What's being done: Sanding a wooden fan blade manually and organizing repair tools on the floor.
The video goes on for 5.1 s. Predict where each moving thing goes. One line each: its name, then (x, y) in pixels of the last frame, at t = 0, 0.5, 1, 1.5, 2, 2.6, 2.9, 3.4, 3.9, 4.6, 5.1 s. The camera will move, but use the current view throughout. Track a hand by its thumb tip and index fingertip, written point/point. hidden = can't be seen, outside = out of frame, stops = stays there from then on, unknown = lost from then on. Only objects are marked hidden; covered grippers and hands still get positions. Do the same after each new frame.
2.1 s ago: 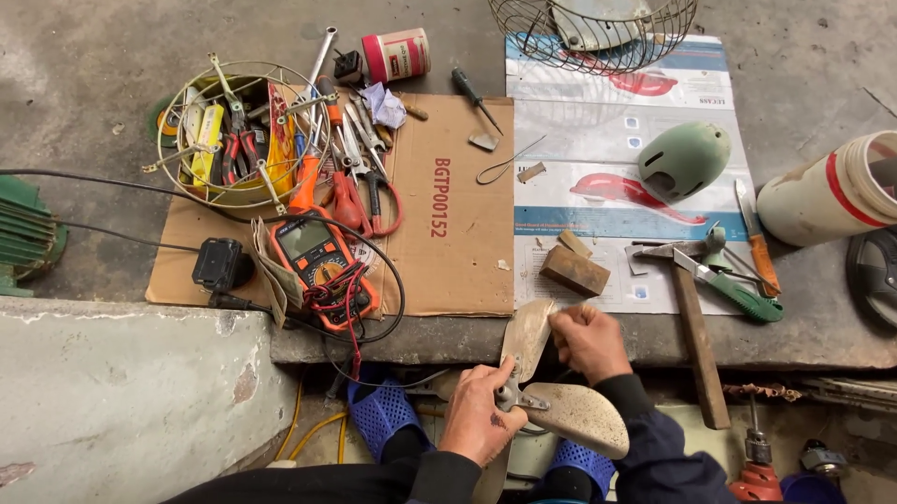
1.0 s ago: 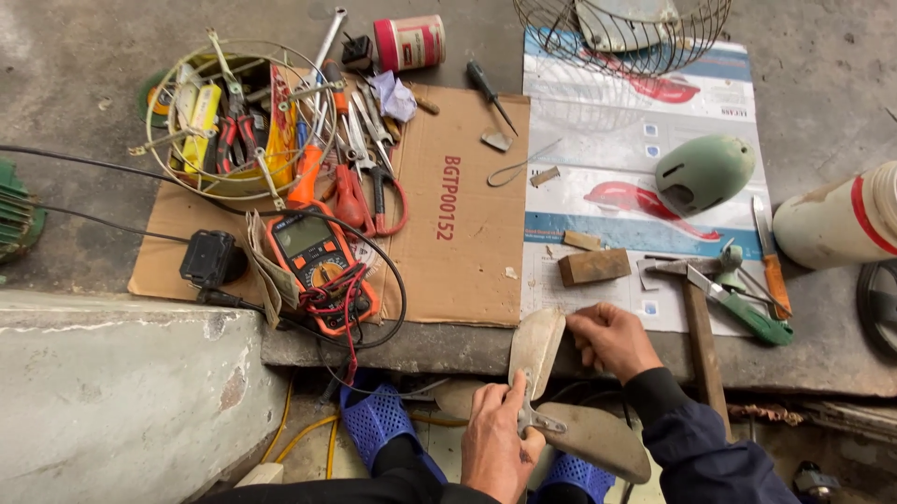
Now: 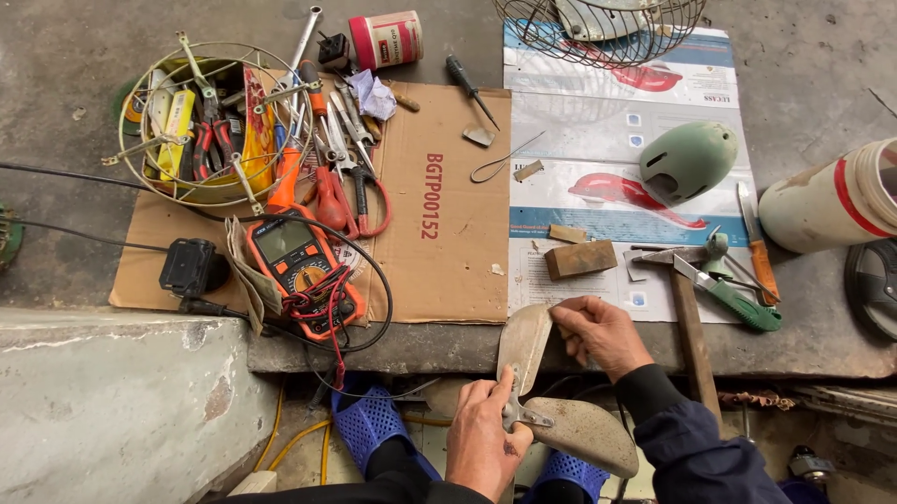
small brown sandpaper piece: (556, 307) (558, 312) (560, 301) (561, 305) (563, 307) (561, 312) (575, 304) (571, 312) (550, 329) (539, 342) (530, 352)
right hand: (561, 312)/(560, 313) (555, 315)/(558, 322) (553, 312)/(562, 322) (554, 314)/(565, 322) (557, 314)/(563, 320) (556, 319)/(562, 324) (560, 309)/(563, 313) (556, 315)/(558, 322) (548, 336)/(553, 346) (547, 330)/(551, 342) (535, 352)/(535, 356)

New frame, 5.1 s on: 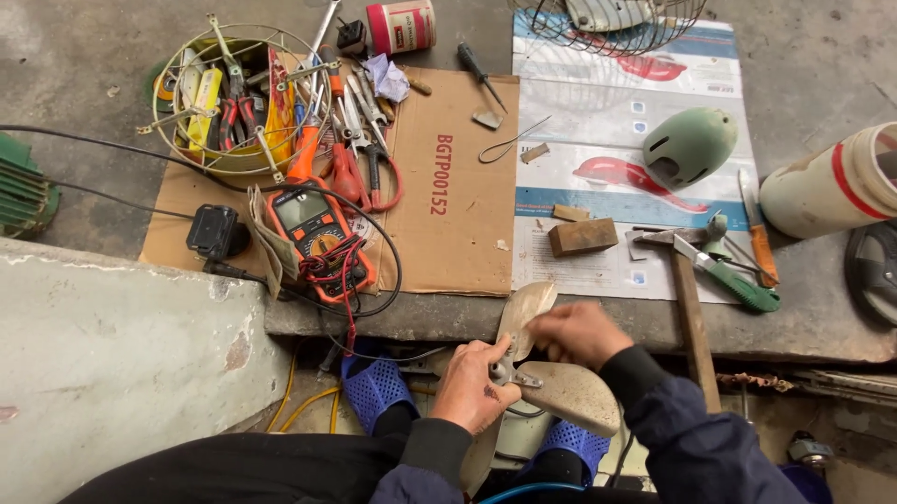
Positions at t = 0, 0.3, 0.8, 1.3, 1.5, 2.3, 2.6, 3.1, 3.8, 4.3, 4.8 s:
right hand: (535, 327)/(536, 332) (533, 329)/(531, 334) (545, 315)/(544, 324) (537, 348)/(532, 346) (537, 351)/(533, 350) (536, 346)/(534, 346) (537, 343)/(536, 344) (534, 343)/(536, 348) (541, 350)/(536, 348) (542, 350)/(537, 349) (546, 344)/(542, 342)

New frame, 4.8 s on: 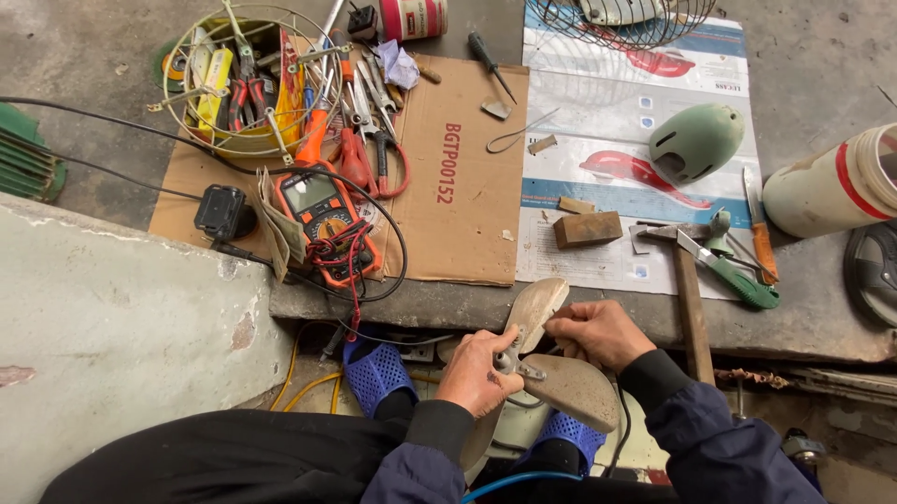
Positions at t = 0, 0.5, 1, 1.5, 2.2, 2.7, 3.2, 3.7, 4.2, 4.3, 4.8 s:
small brown sandpaper piece: hidden hidden hidden (535, 327) (551, 311) hidden hidden hidden hidden hidden hidden
right hand: (549, 336)/(545, 336) (538, 343)/(539, 344) (540, 336)/(542, 338) (536, 338)/(538, 336) (544, 329)/(545, 330) (551, 327)/(551, 333) (562, 317)/(560, 317) (555, 323)/(551, 327) (557, 324)/(554, 326) stops

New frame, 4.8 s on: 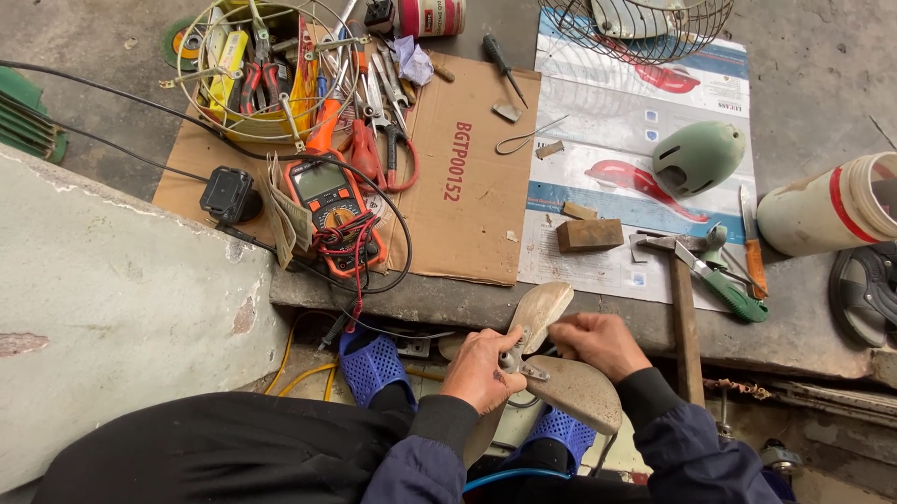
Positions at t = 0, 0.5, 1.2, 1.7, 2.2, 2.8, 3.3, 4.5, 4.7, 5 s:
small brown sandpaper piece: hidden hidden hidden (560, 314) (554, 322) hidden hidden (635, 273) stops
green-handled utility knife: (720, 283) (720, 283) (720, 283) (720, 283) (720, 283) (720, 283) (720, 283) (720, 283) (682, 254) (719, 269)
left hand: (514, 378)/(517, 329) (514, 381)/(517, 331) (514, 381)/(519, 332) (514, 381)/(518, 332) (514, 380)/(517, 331) (513, 380)/(518, 331) (513, 376)/(518, 325) (500, 383)/(507, 338) (499, 379)/(500, 336) (503, 384)/(510, 339)
right hand: (556, 325)/(557, 334) (559, 318)/(561, 331) (563, 319)/(563, 329) (553, 326)/(555, 335) (552, 331)/(553, 335) (565, 324)/(564, 322) (542, 331)/(542, 337) (644, 277)/(653, 264) (702, 278)/(712, 254) (724, 285)/(725, 253)

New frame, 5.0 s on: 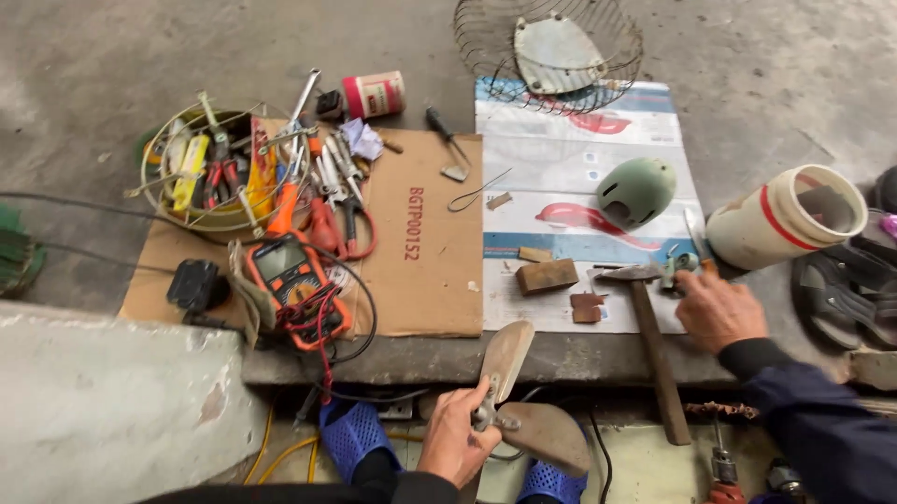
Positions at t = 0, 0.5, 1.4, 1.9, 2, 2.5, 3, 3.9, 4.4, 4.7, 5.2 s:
green-handled utility knife: (681, 286) (560, 342) (567, 335) (568, 336) (562, 342) (563, 340) (564, 338) (555, 343) (545, 363) (552, 362) (555, 364)
right hand: (690, 300)/(684, 269) (564, 347)/(561, 353) (550, 339)/(562, 342) (551, 339)/(563, 342) (551, 340)/(564, 342) (553, 338)/(567, 341) (554, 336)/(568, 336) (552, 341)/(573, 355) (541, 365)/(554, 365) (546, 363)/(556, 359) (545, 369)/(554, 369)

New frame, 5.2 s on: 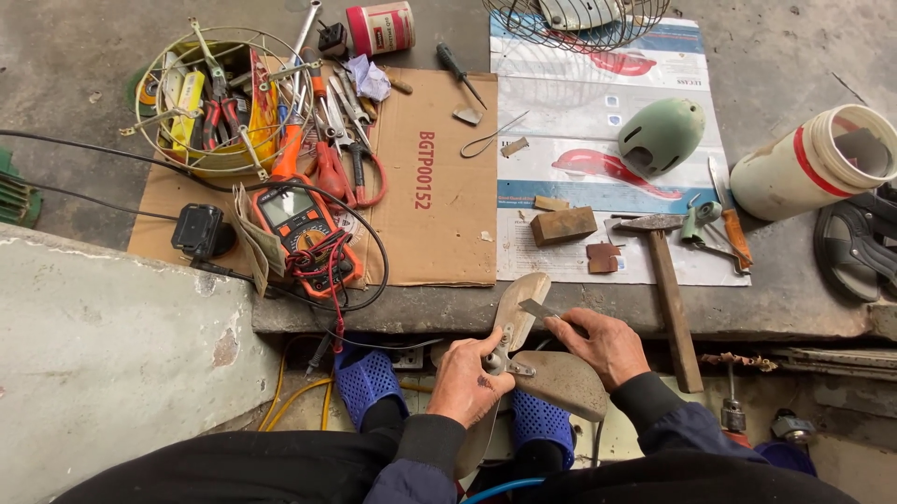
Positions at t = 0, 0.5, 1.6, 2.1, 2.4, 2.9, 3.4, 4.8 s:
green-handled utility knife: (563, 322) (557, 329) (574, 304) (572, 299) (571, 295) (597, 314) (573, 296) (597, 311)
right hand: (553, 328)/(562, 328) (548, 333)/(550, 342) (566, 309)/(571, 310) (565, 301)/(573, 305) (574, 303)/(570, 285) (573, 305)/(562, 288) (574, 303)/(569, 294) (567, 291)/(573, 293)

